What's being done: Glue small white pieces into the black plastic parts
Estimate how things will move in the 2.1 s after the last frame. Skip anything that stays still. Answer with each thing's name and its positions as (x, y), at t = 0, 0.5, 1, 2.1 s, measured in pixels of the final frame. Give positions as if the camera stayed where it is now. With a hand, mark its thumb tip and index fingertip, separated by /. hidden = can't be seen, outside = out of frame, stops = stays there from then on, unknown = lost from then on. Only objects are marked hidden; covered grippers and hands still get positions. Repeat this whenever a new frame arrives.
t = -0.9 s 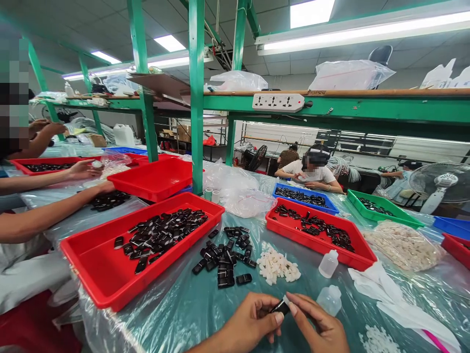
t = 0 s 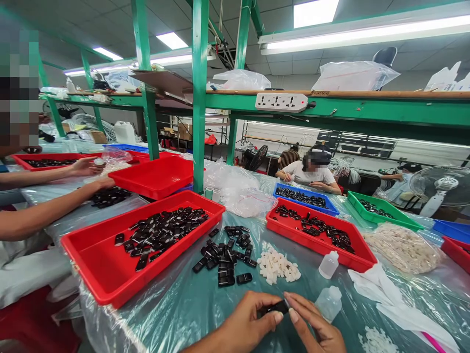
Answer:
black plastic part: (278, 308) (279, 305) (282, 306) (287, 318)
left hand: (290, 314)/(292, 330) (287, 308)/(296, 320) (292, 314)/(294, 321) (294, 324)/(301, 333)
right hand: (294, 313)/(285, 300) (292, 309)/(280, 296) (360, 325)/(356, 329) (316, 317)/(315, 323)

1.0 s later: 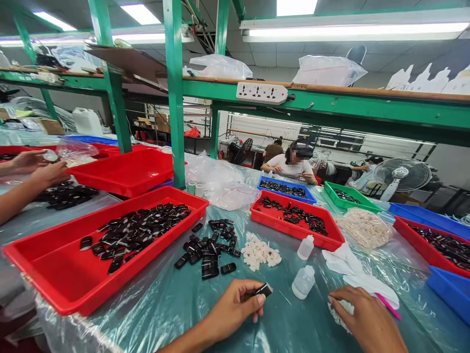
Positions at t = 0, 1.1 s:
black plastic part: (262, 291) (266, 302)
left hand: (271, 297)/(273, 303) (272, 306)/(279, 313)
right hand: (329, 298)/(326, 302) (291, 297)/(291, 302)

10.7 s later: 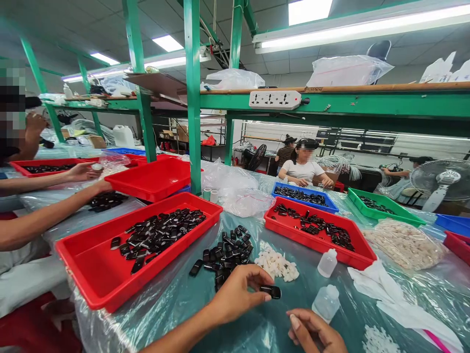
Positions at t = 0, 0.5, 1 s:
black plastic part: (270, 291) (217, 258) hidden
left hand: (270, 301)/(274, 286) (221, 263)/(228, 253) (203, 291)/(212, 282)

